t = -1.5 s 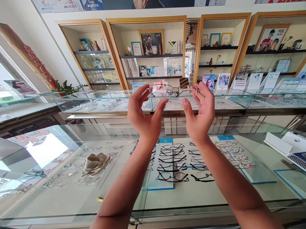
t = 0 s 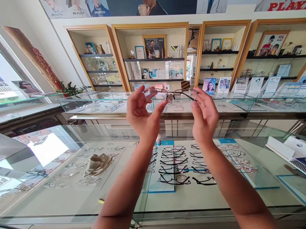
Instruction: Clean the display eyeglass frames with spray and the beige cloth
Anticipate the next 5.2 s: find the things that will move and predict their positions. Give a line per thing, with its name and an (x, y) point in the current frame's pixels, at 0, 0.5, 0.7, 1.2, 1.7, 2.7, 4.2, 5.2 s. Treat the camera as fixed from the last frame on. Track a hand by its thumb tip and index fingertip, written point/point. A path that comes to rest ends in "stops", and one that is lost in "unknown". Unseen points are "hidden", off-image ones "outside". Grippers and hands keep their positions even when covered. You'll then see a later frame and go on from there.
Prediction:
dark thin-framed eyeglasses: (171, 94) (173, 96) (174, 96) (175, 98) (173, 129) (148, 160) (144, 173) hidden
left hand: (166, 103)/(142, 85) (169, 103)/(147, 83) (170, 103)/(152, 85) (171, 103)/(155, 85) (172, 135)/(163, 106) (149, 165)/(150, 166) (137, 174)/(139, 176) (140, 165)/(142, 165)
right hand: (193, 103)/(193, 87) (199, 98)/(191, 95) (200, 97)/(190, 96) (201, 98)/(191, 97) (179, 127)/(178, 128) (150, 163)/(149, 164) (167, 142)/(166, 144) (169, 142)/(175, 149)

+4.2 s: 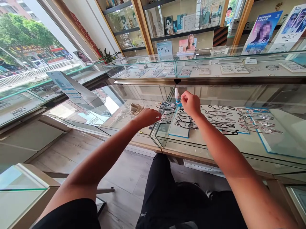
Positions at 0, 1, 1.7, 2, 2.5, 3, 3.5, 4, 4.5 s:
silver wire eyeglasses with tag: hidden (165, 109) (184, 84) (199, 87) (200, 91) (202, 92) stops
left hand: (158, 118)/(159, 120) (160, 113)/(162, 115) (184, 87)/(181, 87) (198, 87)/(195, 89) (197, 93)/(195, 95) (198, 96)/(197, 97) stops
right hand: (183, 98)/(181, 100) (184, 98)/(188, 104) (202, 94)/(205, 99) (209, 96)/(211, 100) (200, 99)/(204, 102) (201, 95)/(203, 97) (201, 96)/(204, 98) (202, 97)/(207, 100) (203, 95)/(207, 98)

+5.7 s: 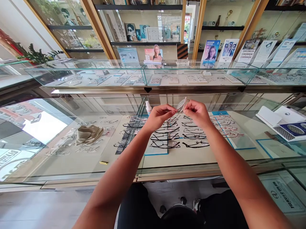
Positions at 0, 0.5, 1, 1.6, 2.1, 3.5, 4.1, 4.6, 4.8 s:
silver wire eyeglasses with tag: (180, 109) (176, 106) (173, 103) (179, 109) (181, 112) (172, 103) (159, 100) (166, 99) (172, 103)
left hand: (178, 112)/(176, 113) (174, 109)/(173, 110) (172, 107)/(171, 107) (178, 112)/(176, 113) (179, 115)/(178, 116) (173, 107)/(170, 107) (161, 100)/(159, 100) (169, 103)/(166, 104) (174, 107)/(171, 108)
right hand: (182, 111)/(186, 112) (188, 106)/(191, 108) (187, 105)/(186, 109) (172, 119)/(176, 118) (175, 122)/(177, 121) (182, 111)/(179, 113) (181, 106)/(178, 108) (183, 110)/(181, 112) (181, 110)/(178, 111)

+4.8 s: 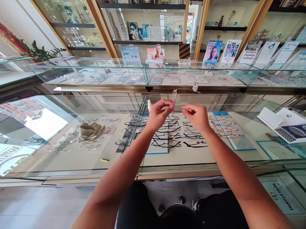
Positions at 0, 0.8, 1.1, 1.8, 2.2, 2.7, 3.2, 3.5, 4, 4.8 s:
silver wire eyeglasses with tag: (174, 102) (179, 107) (180, 106) (183, 105) (186, 103) (187, 103) (185, 104) (183, 106) (177, 110) (188, 102)
small white spray bottle: (150, 106) (150, 106) (150, 106) (150, 106) (150, 98) (155, 102) (158, 106) (158, 106) (166, 110) (158, 103)
left hand: (176, 107)/(173, 107) (179, 111)/(178, 111) (178, 110)/(177, 108) (161, 112)/(156, 103) (158, 103)/(153, 90) (164, 101)/(163, 100) (148, 88)/(160, 106) (151, 90)/(160, 111) (166, 98)/(167, 116) (162, 102)/(160, 105)
right hand: (183, 110)/(180, 111) (172, 115)/(171, 112) (174, 114)/(172, 109) (178, 110)/(174, 105) (181, 106)/(177, 105) (184, 104)/(178, 106) (183, 105)/(177, 107) (181, 108)/(175, 111) (178, 111)/(169, 116) (189, 100)/(180, 102)

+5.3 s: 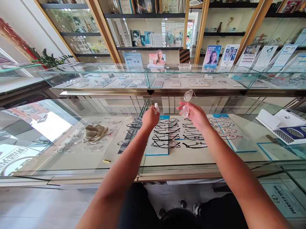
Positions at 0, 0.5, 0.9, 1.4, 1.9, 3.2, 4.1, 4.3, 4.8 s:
silver wire eyeglasses with tag: (186, 104) (187, 104) (190, 104) (188, 106) (189, 105) (185, 106) (178, 111) stops
beige cloth: (96, 133) (96, 133) (96, 133) (89, 138) (128, 99) (172, 108) (174, 106) stops
left hand: (158, 114)/(157, 112) (156, 108)/(147, 97) (146, 111)/(142, 100) (91, 132)/(83, 136) (114, 88)/(115, 88) (172, 103)/(165, 111) (174, 106)/(170, 110) (177, 108)/(169, 108) (179, 110)/(177, 110)
right hand: (187, 103)/(180, 105) (187, 103)/(180, 104) (189, 104)/(183, 106) (188, 105)/(183, 107) (189, 104)/(182, 106) (185, 106)/(179, 111) (179, 113)/(173, 120) stops

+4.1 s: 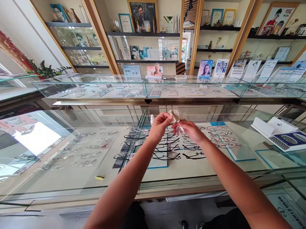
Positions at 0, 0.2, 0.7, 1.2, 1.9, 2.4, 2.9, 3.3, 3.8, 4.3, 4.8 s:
silver wire eyeglasses with tag: (177, 121) (177, 121) (178, 121) (179, 121) (177, 121) (179, 118) (183, 116) (184, 116) (183, 117) (190, 113) (191, 113)
beige cloth: (173, 116) (173, 117) (175, 116) (175, 116) (173, 117) (172, 123) (171, 134) (172, 129) (173, 128) (183, 124) (179, 126)
left hand: (174, 116)/(170, 120) (176, 118)/(169, 118) (179, 120)/(177, 120) (179, 120)/(170, 119) (175, 116)/(170, 114) (172, 114)/(166, 118) (174, 114)/(169, 119) (175, 114)/(170, 122) (173, 113)/(168, 119) (179, 121)/(172, 121) (176, 120)/(170, 119)
right hand: (178, 123)/(173, 129) (177, 124)/(173, 131) (179, 123)/(175, 130) (179, 122)/(176, 129) (180, 123)/(174, 130) (179, 121)/(174, 124) (183, 117)/(178, 123) (185, 117)/(178, 122) (183, 118)/(178, 123) (190, 113)/(184, 117) (191, 112)/(187, 118)

